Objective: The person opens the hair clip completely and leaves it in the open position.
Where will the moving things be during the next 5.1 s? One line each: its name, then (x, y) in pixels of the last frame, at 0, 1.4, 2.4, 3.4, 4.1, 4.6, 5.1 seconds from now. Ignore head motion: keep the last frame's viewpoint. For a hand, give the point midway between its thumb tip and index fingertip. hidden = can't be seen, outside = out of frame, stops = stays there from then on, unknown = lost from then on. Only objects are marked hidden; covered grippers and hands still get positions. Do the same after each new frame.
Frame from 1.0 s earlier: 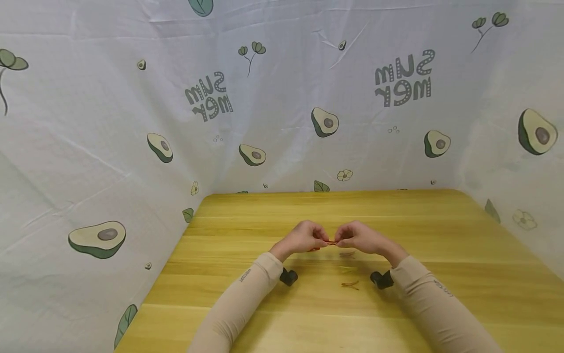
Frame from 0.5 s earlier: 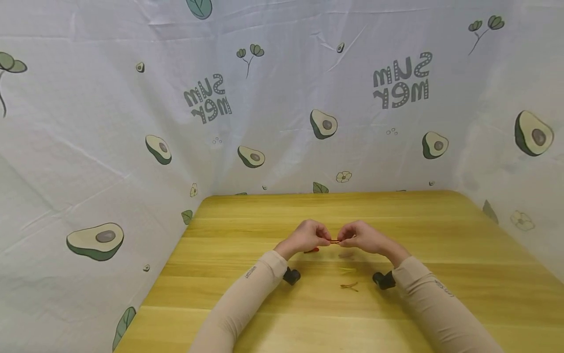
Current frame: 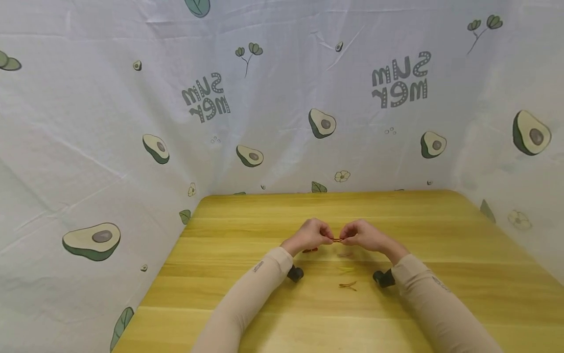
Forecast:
left hand: (345, 243) (348, 250) (349, 252) (329, 242) (317, 245) stops
right hand: (352, 243) (358, 250) (359, 252) (346, 241) (328, 244) stops

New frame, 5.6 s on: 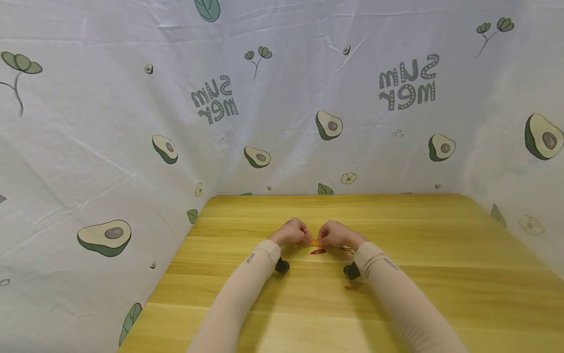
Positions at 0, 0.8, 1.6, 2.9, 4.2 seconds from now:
orange hair clip: (316, 241) (318, 238) (319, 239) (325, 236) (331, 231)
left hand: (321, 243) (325, 240) (327, 242) (333, 237) (339, 232)
right hand: (332, 246) (333, 242) (336, 243) (341, 239) (346, 234)

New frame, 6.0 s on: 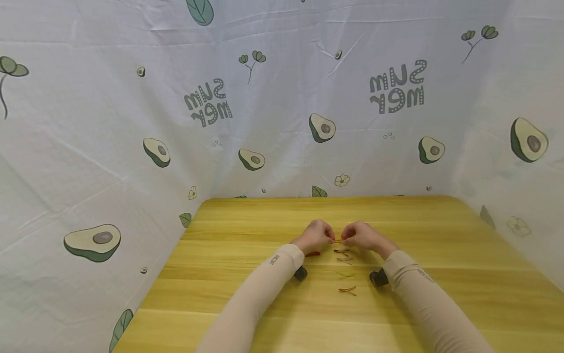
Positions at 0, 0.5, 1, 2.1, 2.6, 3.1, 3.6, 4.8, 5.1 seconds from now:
left hand: (346, 244) (346, 246) (347, 248) (337, 244) (321, 250) (319, 255) (319, 256) (320, 251) (322, 250)
right hand: (353, 244) (355, 246) (355, 247) (352, 242) (330, 244) (326, 252) (327, 255) (329, 249) (330, 249)

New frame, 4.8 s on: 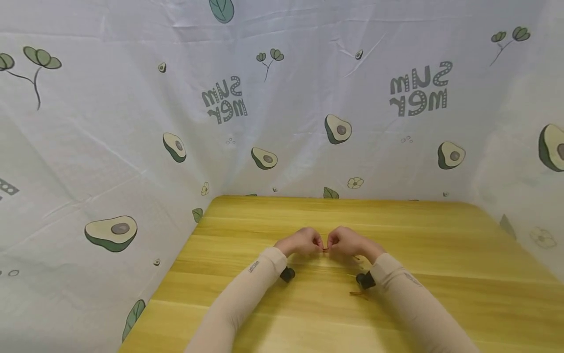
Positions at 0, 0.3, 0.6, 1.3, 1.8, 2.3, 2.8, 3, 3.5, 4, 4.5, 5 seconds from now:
red hair clip: (325, 250) (328, 249) (329, 248) (331, 245) (333, 242) (334, 242) (336, 247) (338, 251) (345, 265) (357, 283) (360, 296) (363, 304)
left hand: (332, 253) (335, 253) (337, 251) (339, 248) (340, 245) (343, 246) (343, 251) (345, 256) (352, 270) (363, 290) (365, 304) (367, 313)
right hand: (341, 252) (342, 252) (343, 253) (346, 249) (348, 246) (350, 247) (352, 250) (355, 255) (362, 271) (376, 289) (379, 304) (383, 312)

